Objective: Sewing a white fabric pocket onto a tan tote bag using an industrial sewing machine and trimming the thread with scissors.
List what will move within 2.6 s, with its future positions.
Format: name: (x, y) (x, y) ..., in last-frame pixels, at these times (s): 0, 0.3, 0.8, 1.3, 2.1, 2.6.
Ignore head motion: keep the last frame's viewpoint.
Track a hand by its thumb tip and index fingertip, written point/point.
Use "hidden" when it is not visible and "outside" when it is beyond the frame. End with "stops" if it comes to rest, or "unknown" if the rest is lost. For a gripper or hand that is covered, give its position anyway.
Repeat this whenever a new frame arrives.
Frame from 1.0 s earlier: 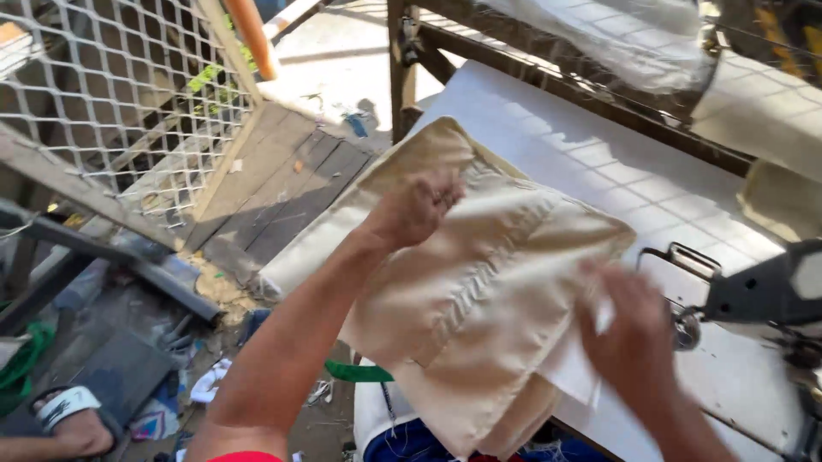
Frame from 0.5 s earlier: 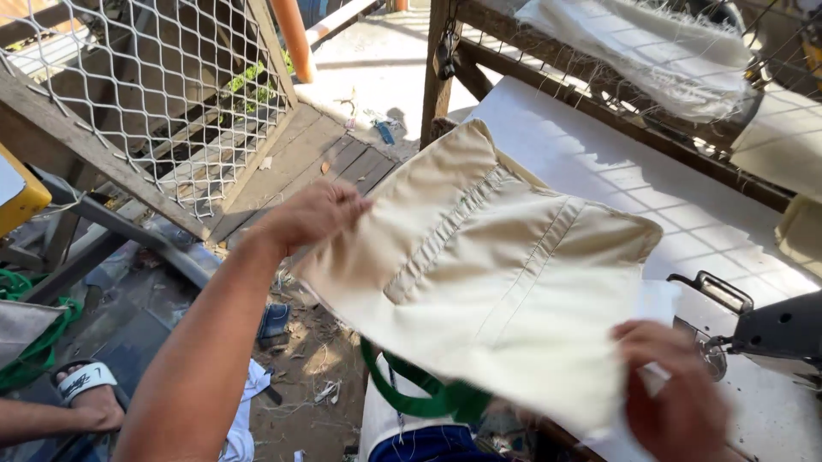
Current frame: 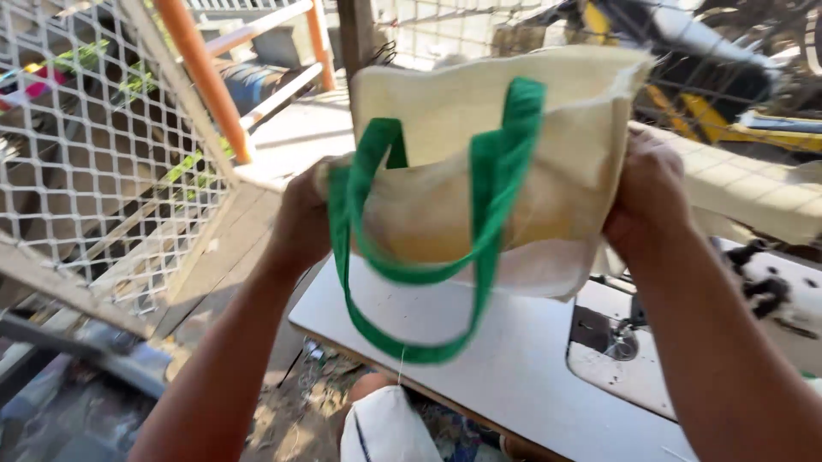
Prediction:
tan tote bag with green handles and white pocket: (475, 205) (415, 261) (479, 304) (423, 284) (448, 288) (463, 283)
black-handled scissors: hidden hidden (779, 405) (779, 405) (777, 429) hidden
left hand: (352, 191)/(350, 171) (329, 110)/(317, 108) (451, 286)/(438, 251) (426, 288)/(421, 246) (508, 419)/(524, 419) (549, 425)/(561, 415)
right hand: (595, 140)/(584, 128) (602, 264)/(607, 246) (525, 388)/(508, 356) outside/(665, 437) outside/(780, 438) unknown

